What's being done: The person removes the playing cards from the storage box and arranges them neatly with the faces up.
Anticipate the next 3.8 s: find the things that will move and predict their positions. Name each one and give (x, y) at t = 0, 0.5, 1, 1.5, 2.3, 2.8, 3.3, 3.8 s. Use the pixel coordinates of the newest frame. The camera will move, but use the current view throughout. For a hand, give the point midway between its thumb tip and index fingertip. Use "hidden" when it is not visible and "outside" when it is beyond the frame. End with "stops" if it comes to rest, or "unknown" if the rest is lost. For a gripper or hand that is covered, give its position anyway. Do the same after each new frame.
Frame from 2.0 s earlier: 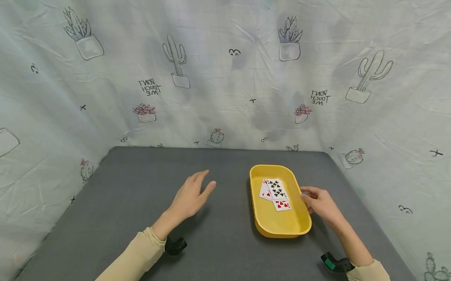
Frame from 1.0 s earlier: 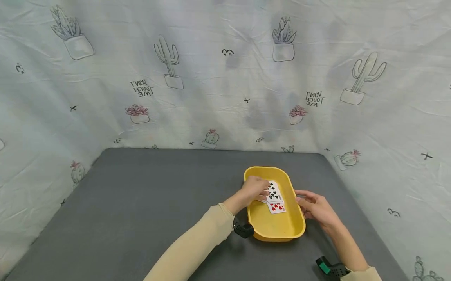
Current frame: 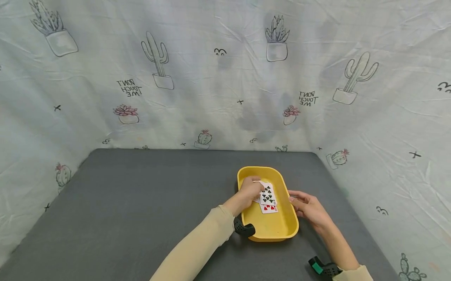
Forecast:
three of spades card: hidden hidden hidden hidden hidden (260, 189) (228, 180) (219, 192)
left hand: (261, 185) (265, 189) (266, 187) (265, 188) (266, 192) (255, 186) (220, 177) (211, 189)

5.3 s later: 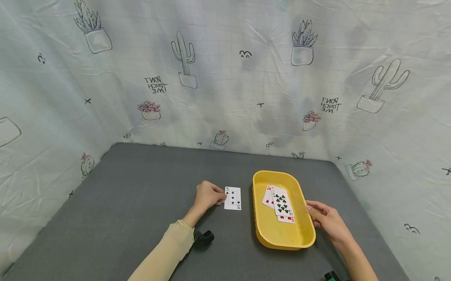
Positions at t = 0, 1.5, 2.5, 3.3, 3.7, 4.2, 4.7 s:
nine of hearts card: (286, 219) (286, 219) (286, 219) (290, 215) (287, 211) (286, 202) (272, 193)
ten of clubs card: (282, 205) (282, 205) (286, 204) (288, 202) (290, 200) hidden hidden
left hand: (223, 197) (282, 199) (280, 200) (283, 205) (285, 203) (282, 196) (265, 186)

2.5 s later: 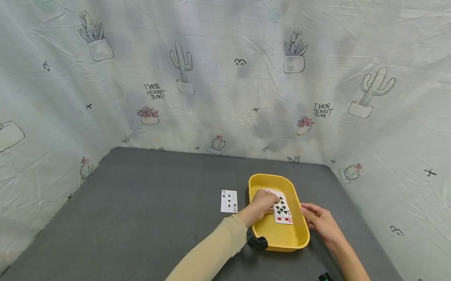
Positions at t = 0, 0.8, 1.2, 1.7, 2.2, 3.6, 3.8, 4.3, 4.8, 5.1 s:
nine of hearts card: (283, 220) (285, 217) (282, 213) (280, 204) (267, 194) (209, 195) (209, 195) (213, 201) stops
left hand: (275, 202) (278, 207) (280, 205) (277, 198) (260, 188) (202, 190) (201, 191) (204, 197) stops

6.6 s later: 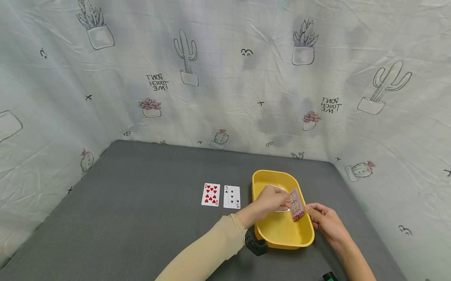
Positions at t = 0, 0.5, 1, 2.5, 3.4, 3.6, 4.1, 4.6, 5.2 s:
eight of diamonds card: (297, 205) (298, 205) (301, 218) (289, 213) (191, 185) (189, 187) (189, 190) stops
left hand: (289, 199) (300, 208) (300, 214) (281, 213) (184, 183) (181, 185) (180, 189) stops

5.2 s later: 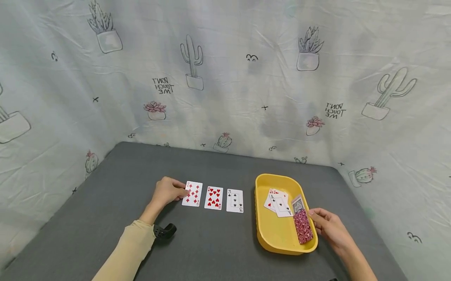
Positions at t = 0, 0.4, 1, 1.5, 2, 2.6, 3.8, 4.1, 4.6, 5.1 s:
left hand: (184, 191) (184, 192) (183, 193) (182, 193) (206, 185) (219, 192) (309, 218) (304, 221) (303, 222) (304, 215)

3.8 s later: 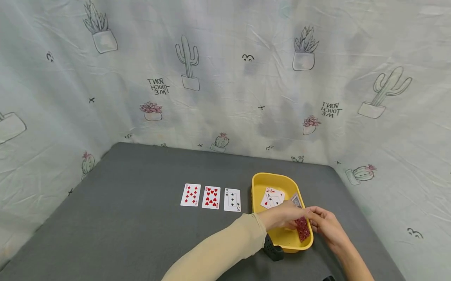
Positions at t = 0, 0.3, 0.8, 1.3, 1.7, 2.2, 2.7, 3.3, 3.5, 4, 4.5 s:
ace of spades card: (302, 228) (301, 230) (298, 228) (301, 227) (302, 226) (293, 226) (284, 223) (251, 202) (229, 200) (176, 186) (164, 194)
ten of clubs card: (296, 202) (296, 202) (297, 210) (295, 203) (295, 203) (286, 204) (289, 210) (282, 212) stops
left hand: (305, 217) (300, 220) (300, 221) (301, 214) (304, 221) (290, 216) (284, 222) (248, 195) (226, 192) (174, 179) (161, 187)

